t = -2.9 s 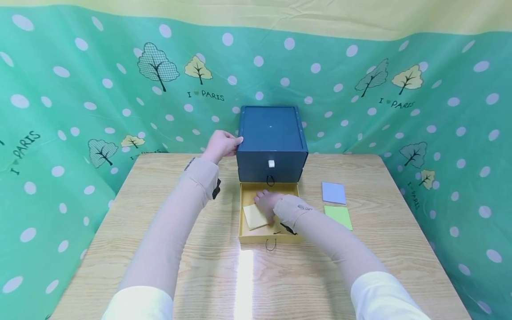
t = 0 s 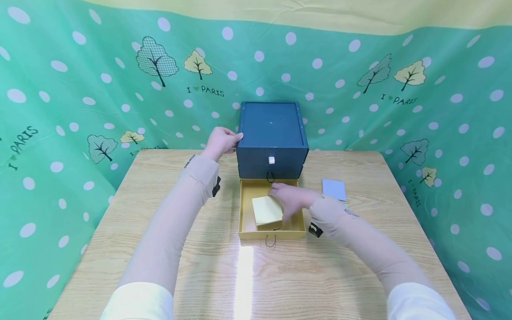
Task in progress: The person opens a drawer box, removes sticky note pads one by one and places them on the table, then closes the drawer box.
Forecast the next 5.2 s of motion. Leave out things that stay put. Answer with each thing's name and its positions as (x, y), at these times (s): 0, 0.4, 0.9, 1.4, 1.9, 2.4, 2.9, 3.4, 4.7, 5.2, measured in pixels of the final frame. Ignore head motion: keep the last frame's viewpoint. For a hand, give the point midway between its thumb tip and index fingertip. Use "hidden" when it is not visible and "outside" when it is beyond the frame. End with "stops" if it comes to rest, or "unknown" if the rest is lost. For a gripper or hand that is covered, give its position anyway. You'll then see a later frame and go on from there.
pale yellow sticky note pad: (267, 210) (273, 209) (286, 209) (298, 210) (315, 213) (323, 225) (332, 235) (342, 240) stops
right hand: (272, 211) (280, 208) (294, 207) (304, 211) (322, 216) (328, 226) (341, 235) (351, 240) (349, 246) (349, 248)

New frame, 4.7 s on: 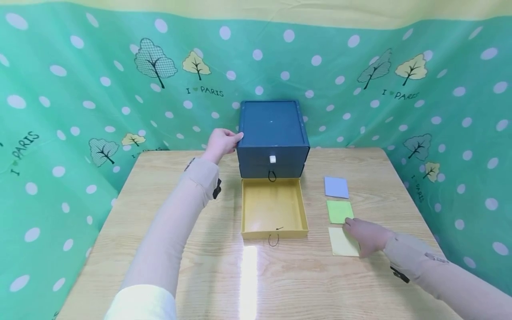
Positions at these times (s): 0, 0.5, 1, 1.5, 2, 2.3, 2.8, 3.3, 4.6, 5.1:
right hand: (352, 245) (352, 246) (349, 242) (336, 230) (323, 219) (314, 207) (287, 218) (276, 239) (271, 244) (272, 244)

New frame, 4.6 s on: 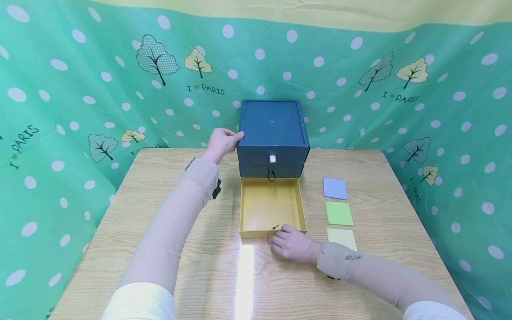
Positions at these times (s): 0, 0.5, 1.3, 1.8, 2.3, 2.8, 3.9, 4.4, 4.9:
yellow drawer with loop handle: (272, 208) (272, 208) (272, 205) (271, 202) (272, 199) (271, 198) (271, 195) stops
right hand: (270, 244) (271, 244) (270, 235) (269, 228) (269, 223) (267, 220) (267, 213) (267, 210) (267, 207)

